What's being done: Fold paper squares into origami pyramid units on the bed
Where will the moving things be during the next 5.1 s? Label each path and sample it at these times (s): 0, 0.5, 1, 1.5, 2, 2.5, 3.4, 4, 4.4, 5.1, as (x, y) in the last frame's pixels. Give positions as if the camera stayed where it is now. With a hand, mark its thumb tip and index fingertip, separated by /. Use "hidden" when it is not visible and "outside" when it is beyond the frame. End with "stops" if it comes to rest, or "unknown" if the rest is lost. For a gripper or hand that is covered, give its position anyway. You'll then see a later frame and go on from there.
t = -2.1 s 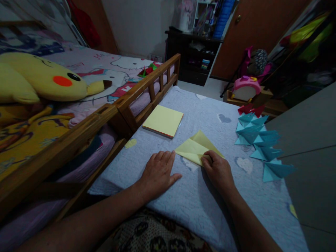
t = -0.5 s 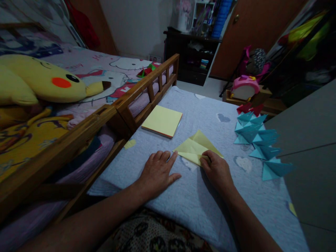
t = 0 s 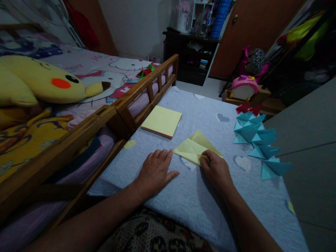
left hand: (176, 170)/(173, 152) (181, 174)/(182, 157) (184, 179)/(183, 159) (183, 179)/(184, 160) (181, 178)/(184, 160) (181, 178)/(184, 158) (182, 179)/(185, 160) (186, 179)/(188, 159) stops
right hand: (203, 158)/(201, 159) (202, 158)/(201, 159) (202, 158)/(201, 160) (204, 161)/(204, 164) (206, 160)/(205, 162) (205, 159)/(205, 163) (206, 159)/(205, 163) (207, 159)/(207, 153) (208, 161)/(211, 153) (199, 164)/(197, 165)

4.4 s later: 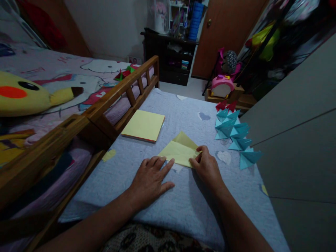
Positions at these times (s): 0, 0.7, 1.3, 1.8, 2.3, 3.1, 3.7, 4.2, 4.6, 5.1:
folded yellow paper sheet: (180, 150) (180, 147) (182, 148) (182, 151) (183, 152) (187, 148) (186, 154) (183, 155) (181, 155) (181, 153)
left hand: (172, 181)/(174, 161) (173, 180)/(174, 161) (167, 178)/(167, 161) (163, 177)/(162, 160) (161, 175)/(161, 160) (180, 164)/(188, 163) (164, 159)/(170, 159) (163, 162)/(165, 165) (159, 160)/(161, 163) (161, 163)/(161, 167)
right hand: (193, 159)/(195, 151) (185, 164)/(184, 165) (180, 169)/(170, 159) (198, 178)/(188, 167) (213, 181)/(200, 171) (194, 167)/(192, 158) (195, 168)/(191, 171) (193, 176)/(186, 175) (193, 175)/(188, 177) (191, 174)/(189, 178)

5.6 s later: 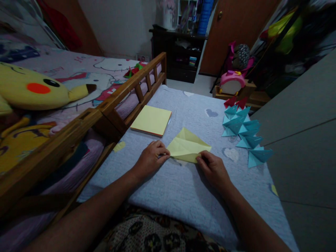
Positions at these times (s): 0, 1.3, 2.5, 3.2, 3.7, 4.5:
left hand: (168, 154)/(169, 157) (175, 160)/(180, 154) (183, 174)/(188, 163) (182, 174)/(189, 163) (183, 174)/(188, 163) (175, 165)/(180, 158)
right hand: (198, 158)/(199, 164) (198, 155)/(198, 150) (198, 153)/(199, 150) (198, 154)/(197, 153) (193, 159)/(191, 159) (184, 165)/(181, 159)

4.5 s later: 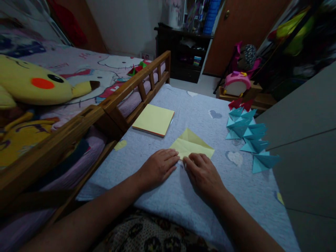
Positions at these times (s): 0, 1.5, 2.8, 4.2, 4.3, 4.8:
left hand: (176, 167)/(182, 159) (167, 152)/(167, 154) (160, 150)/(162, 150) (165, 149)/(164, 145) (170, 151)/(165, 143) (165, 151)/(164, 143)
right hand: (186, 167)/(182, 161) (175, 177)/(173, 157) (169, 177)/(169, 157) (169, 177)/(170, 157) (169, 178)/(170, 158) (171, 178)/(171, 160)

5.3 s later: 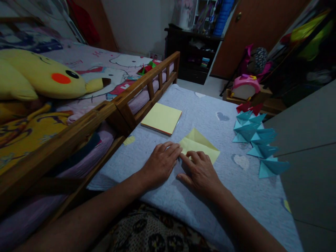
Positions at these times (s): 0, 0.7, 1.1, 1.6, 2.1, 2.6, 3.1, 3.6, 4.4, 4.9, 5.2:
folded yellow paper sheet: (196, 146) (195, 147) (195, 148) (195, 146) (196, 147) (193, 147) (188, 151) (187, 152) (188, 154) stops
left hand: (174, 159)/(181, 150) (175, 167)/(178, 157) (174, 167)/(178, 157) (175, 163)/(181, 149) (181, 157)/(183, 157) (186, 167)/(189, 167) (189, 175)/(188, 178) (187, 181)/(191, 180) (188, 178)/(191, 180) (183, 165)/(179, 168) (183, 159)/(180, 162)
right hand: (176, 175)/(178, 156) (191, 181)/(191, 164) (206, 185)/(205, 168) (210, 168)/(211, 158) (209, 160)/(207, 149) (216, 160)/(212, 164) (213, 164)/(215, 145) (208, 165)/(203, 165) (203, 168)/(197, 166) (206, 169)/(204, 171) (208, 169)/(207, 171)

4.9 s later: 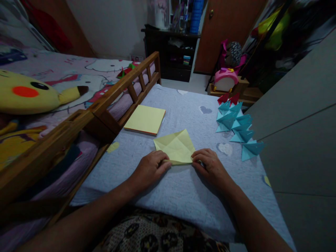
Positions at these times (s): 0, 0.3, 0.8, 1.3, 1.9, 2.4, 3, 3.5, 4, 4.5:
left hand: (170, 162)/(167, 166) (170, 156)/(168, 159) (169, 150)/(168, 155) (168, 149)/(166, 153) (167, 150)/(166, 152) (166, 150)/(165, 153) (166, 150)/(164, 144) (168, 150)/(171, 151) (178, 172)/(181, 156) (179, 183)/(182, 158)
right hand: (194, 162)/(192, 164) (196, 161)/(195, 163) (196, 159)/(195, 162) (196, 159)/(196, 162) (196, 159)/(196, 162) (196, 159)/(196, 163) (196, 159)/(196, 162) (196, 159)/(196, 163) (196, 159)/(197, 162) (199, 159)/(199, 162)

